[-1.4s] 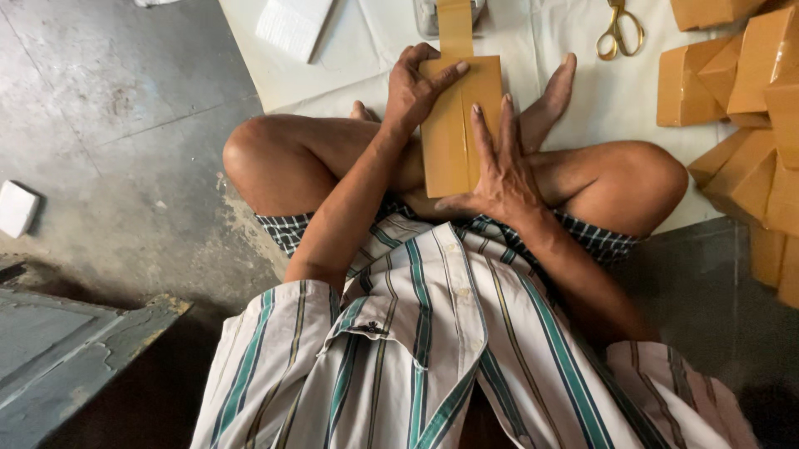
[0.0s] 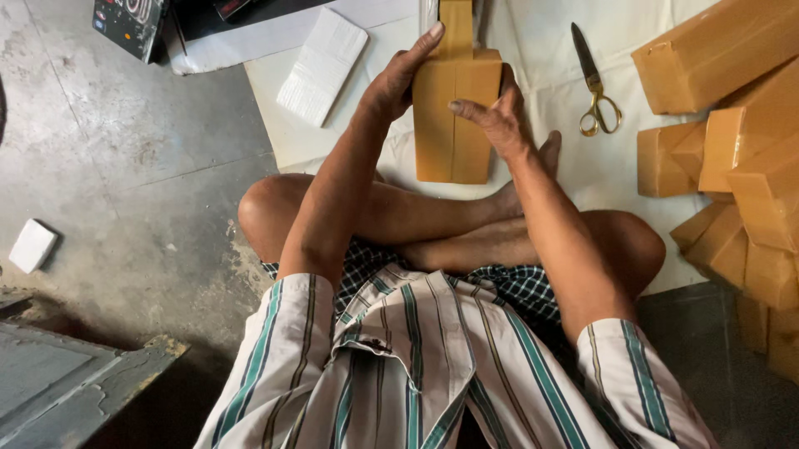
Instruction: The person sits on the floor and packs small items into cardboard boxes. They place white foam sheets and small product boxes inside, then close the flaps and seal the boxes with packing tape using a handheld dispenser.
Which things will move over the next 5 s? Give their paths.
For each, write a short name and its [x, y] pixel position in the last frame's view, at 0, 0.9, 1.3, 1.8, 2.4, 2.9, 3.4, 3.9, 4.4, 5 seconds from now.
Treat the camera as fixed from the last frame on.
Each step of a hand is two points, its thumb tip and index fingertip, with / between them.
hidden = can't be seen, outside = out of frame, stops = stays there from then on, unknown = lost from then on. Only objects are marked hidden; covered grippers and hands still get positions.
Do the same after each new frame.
brown taped cardboard box: [456, 118] [446, 126] [446, 128] [446, 128] [442, 133] [443, 145] [448, 150] [443, 141] [448, 147] [447, 155]
left hand: [432, 33]/[448, 60] [423, 80]/[440, 77] [428, 69]/[442, 85] [422, 69]/[438, 84] [369, 38]/[447, 68] [457, 114]/[441, 108] [461, 97]/[440, 115] [428, 68]/[437, 108] [404, 67]/[451, 97] [431, 124]/[414, 126]
right hand: [451, 107]/[470, 64] [439, 68]/[456, 86] [451, 59]/[453, 78] [452, 135]/[461, 89] [438, 159]/[448, 138] [440, 169]/[452, 126] [445, 173]/[456, 130] [518, 142]/[501, 156] [480, 112]/[459, 121] [480, 165]/[474, 126]

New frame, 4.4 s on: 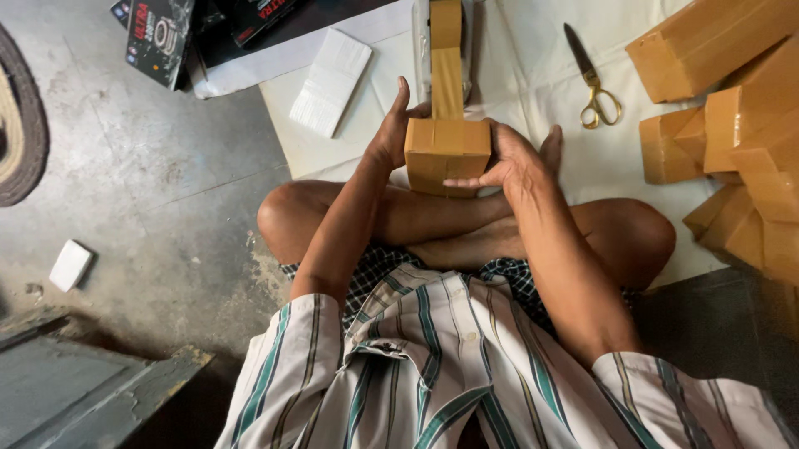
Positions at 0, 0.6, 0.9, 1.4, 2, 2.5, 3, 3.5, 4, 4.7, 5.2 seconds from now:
brown taped cardboard box: [447, 155] [447, 162] [453, 167] [454, 182] stops
left hand: [400, 82]/[447, 107] [429, 134]/[414, 136] [436, 142]/[416, 136] [428, 108]/[431, 111] [412, 105]/[433, 133] [406, 107]/[432, 138] [406, 108]/[429, 139] [406, 107]/[429, 138] [412, 107]/[432, 129] [448, 133]/[438, 130] [446, 131]/[440, 131]
right hand: [475, 119]/[456, 129] [477, 169]/[469, 133] [469, 151]/[464, 138] [467, 176]/[473, 137] [484, 154]/[500, 124] [485, 157]/[543, 128] [488, 161]/[526, 131] [488, 161]/[523, 131] [487, 161]/[530, 132] [461, 223]/[480, 172] [409, 233]/[443, 168]

